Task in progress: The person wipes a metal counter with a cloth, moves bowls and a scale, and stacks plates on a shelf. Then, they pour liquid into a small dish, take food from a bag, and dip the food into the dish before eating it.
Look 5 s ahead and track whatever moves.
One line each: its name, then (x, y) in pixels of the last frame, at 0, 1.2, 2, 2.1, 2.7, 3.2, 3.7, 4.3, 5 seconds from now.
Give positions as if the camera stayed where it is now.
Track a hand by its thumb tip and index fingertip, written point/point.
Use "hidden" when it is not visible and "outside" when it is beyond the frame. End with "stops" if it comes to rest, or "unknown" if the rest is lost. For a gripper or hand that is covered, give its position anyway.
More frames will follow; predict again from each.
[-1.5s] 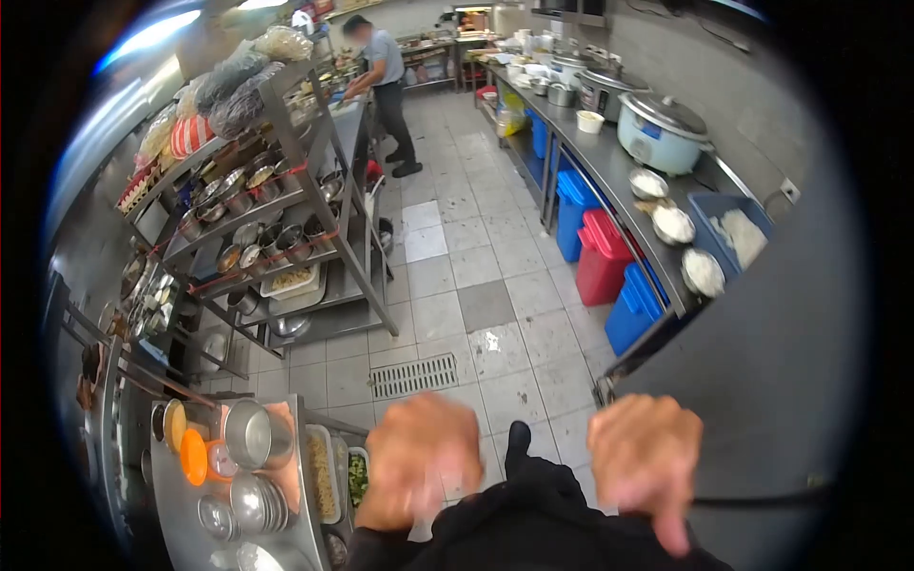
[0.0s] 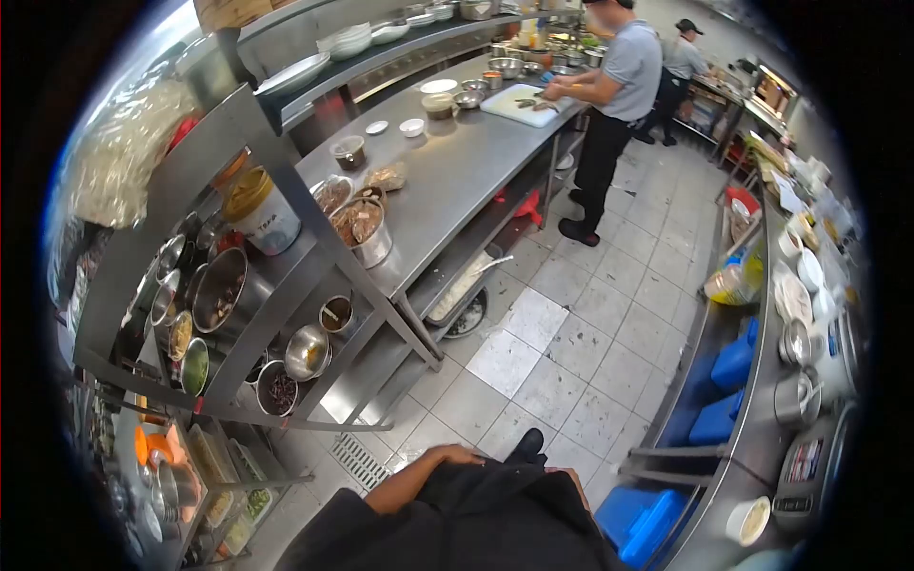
left hand: (484, 458)/(479, 445) (549, 242)/(547, 243) (623, 223)/(621, 227) (632, 211)/(630, 215) (657, 176)/(654, 179) (662, 157)/(660, 160) (663, 125)/(660, 127) (644, 109)/(642, 113) (648, 97)/(648, 99)
right hand: (543, 471)/(545, 475) (582, 386)/(577, 391) (688, 266)/(688, 266) (682, 274)/(681, 279) (704, 231)/(701, 232) (710, 201)/(708, 205) (708, 166)/(707, 169) (702, 129)/(700, 131) (695, 121)/(693, 123)

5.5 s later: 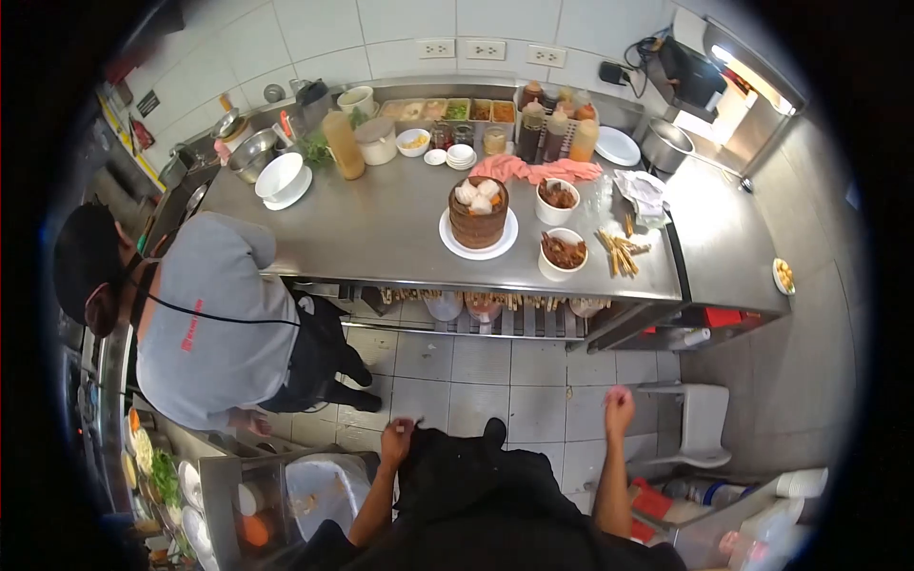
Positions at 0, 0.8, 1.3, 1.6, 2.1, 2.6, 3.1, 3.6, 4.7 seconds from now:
small white sauce dish: hidden hidden hidden hidden (460, 157) (458, 145) (412, 182) (379, 164) (376, 186)
squeeze bottle of orange sauce: (584, 138) (584, 138) (584, 138) (584, 138) (584, 138) (585, 133) (596, 149) (454, 139) (396, 182)
small white cup: (461, 154) (461, 154) (467, 158) (461, 151) (429, 171) stops
left hand: (408, 425)/(408, 423) (466, 164)/(464, 140) (470, 166)/(462, 144) (466, 160)/(456, 141) (437, 178)/(422, 156) (451, 132)/(455, 138) (404, 175)/(408, 176) (360, 153)/(367, 157) (354, 175)/(364, 179)
right hand: (611, 391)/(610, 393) (557, 145)/(562, 141) (497, 148)/(497, 145) (474, 154)/(479, 155) (471, 149)/(476, 147) (558, 110)/(566, 109) (579, 135)/(598, 130) (427, 132)/(437, 110) (381, 179)/(390, 168)

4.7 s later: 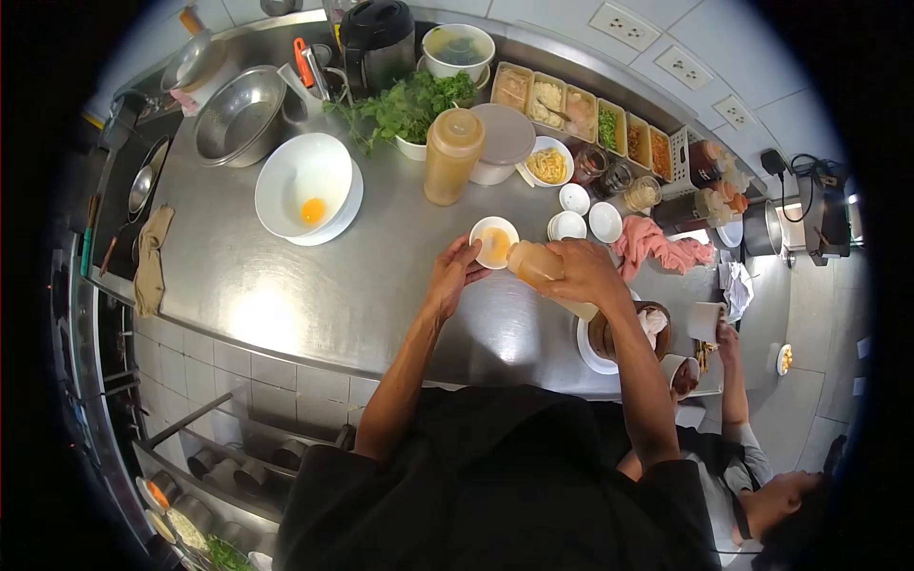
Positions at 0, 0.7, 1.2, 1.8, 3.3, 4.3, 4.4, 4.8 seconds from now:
small white sauce dish: (494, 241) (525, 223) (605, 219) (587, 221) (525, 213) (529, 233) (528, 234) (550, 241)
squeeze bottle of orange sauce: (551, 277) (579, 255) (707, 260) (718, 231) stops
left hand: (478, 240)/(482, 235) (517, 219)/(518, 219) (608, 211)/(603, 210) (587, 218)/(586, 216) (511, 204)/(519, 208) (519, 225)/(523, 224) (520, 228)/(522, 225) (547, 238)/(544, 234)
right hand: (544, 289)/(551, 259) (592, 283)/(593, 239) (706, 269)/(725, 247) (714, 241)/(728, 240) (562, 151)/(558, 148) (613, 132)/(612, 135) (611, 129)/(609, 132) (642, 158)/(640, 165)

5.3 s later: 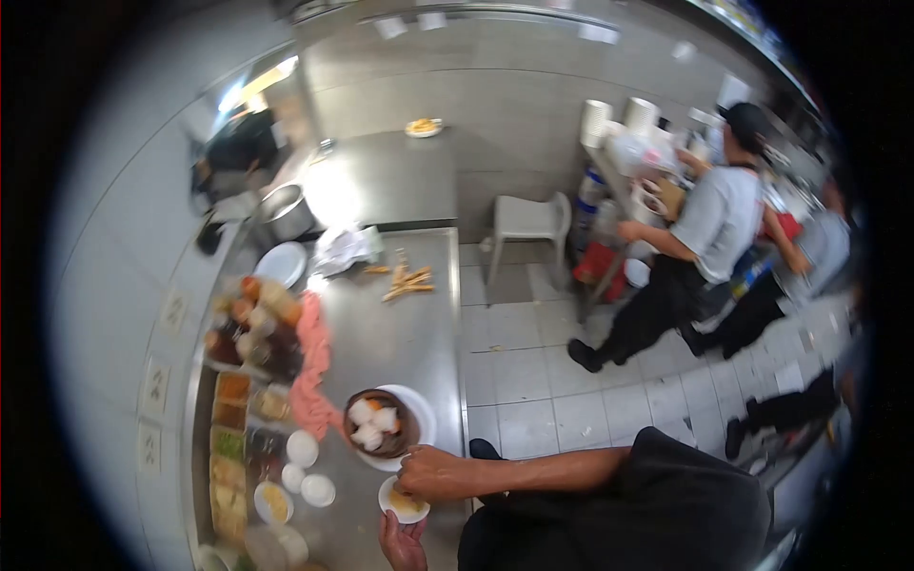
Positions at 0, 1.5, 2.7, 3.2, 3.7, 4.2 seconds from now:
small white sauce dish: (404, 500) (809, 382) (826, 323) (838, 307) (841, 299) (840, 293)
left hand: (386, 514)/(391, 500) (807, 373)/(804, 381) (825, 316)/(823, 321) (837, 301)/(835, 306) (841, 293)/(838, 297) (841, 287)/(838, 291)
right hand: (416, 492)/(416, 491) (785, 439)/(785, 440) (789, 366)/(785, 367) (791, 367)/(790, 368) (811, 358)/(809, 359) (835, 350)/(834, 350)

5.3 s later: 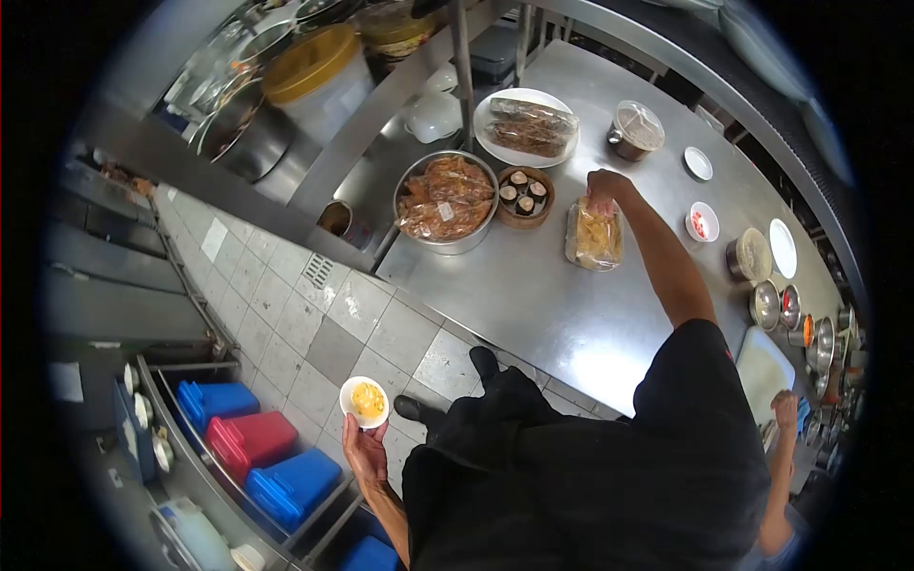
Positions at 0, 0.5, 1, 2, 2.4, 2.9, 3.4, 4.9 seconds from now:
small white sauce dish: (364, 401) (353, 348) (305, 356) (197, 391) (174, 349) (147, 294) (139, 239) (173, 43)
piece of yellow fried food: hidden hidden (402, 293) (193, 399) (79, 344) hidden hidden hidden
left hand: (347, 417)/(354, 401) (332, 359)/(344, 346) (284, 372)/(297, 356) (187, 401)/(200, 389) (166, 361)/(174, 352) (140, 305)/(147, 299) (132, 244)/(139, 241) (169, 46)/(175, 45)
right hand: (595, 210)/(594, 205) (591, 208)/(594, 206) (415, 294)/(404, 280) (190, 388)/(187, 384) (81, 337)/(79, 333) (108, 225)/(105, 222) (268, 246)/(274, 249) (261, 191)/(261, 193)

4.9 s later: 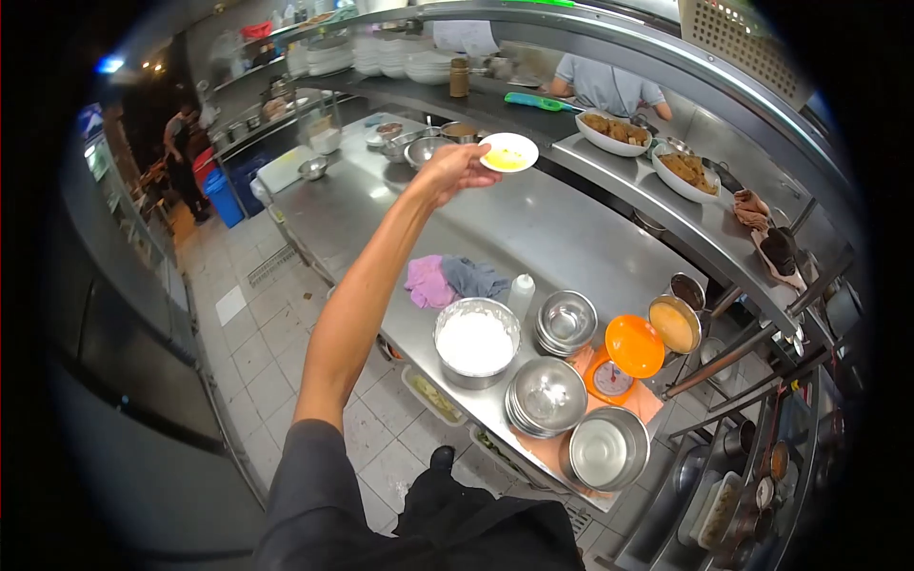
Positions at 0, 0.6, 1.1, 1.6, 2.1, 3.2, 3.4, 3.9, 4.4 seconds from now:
small white sauce dish: (507, 151) (540, 111) stops
white paper order slip: (476, 39) (476, 39) (476, 39) (476, 39) (476, 39) (450, 29) (446, 29) (448, 38) (427, 48)
left hand: (490, 145)/(493, 155) (528, 102)/(530, 111) (524, 94)/(517, 105) (490, 73)/(489, 69) (461, 66)/(471, 68) (444, 29)/(448, 32) (443, 26)/(446, 27) (447, 30)/(446, 34) (417, 47)/(425, 51)
right hand: (557, 539)/(555, 540) (525, 473)/(522, 474) (528, 450)/(525, 452) (522, 427)/(519, 430) (479, 387)/(476, 391) (436, 394)/(437, 403) (477, 224)/(485, 226) (468, 157)/(484, 145) (516, 125)/(543, 95)

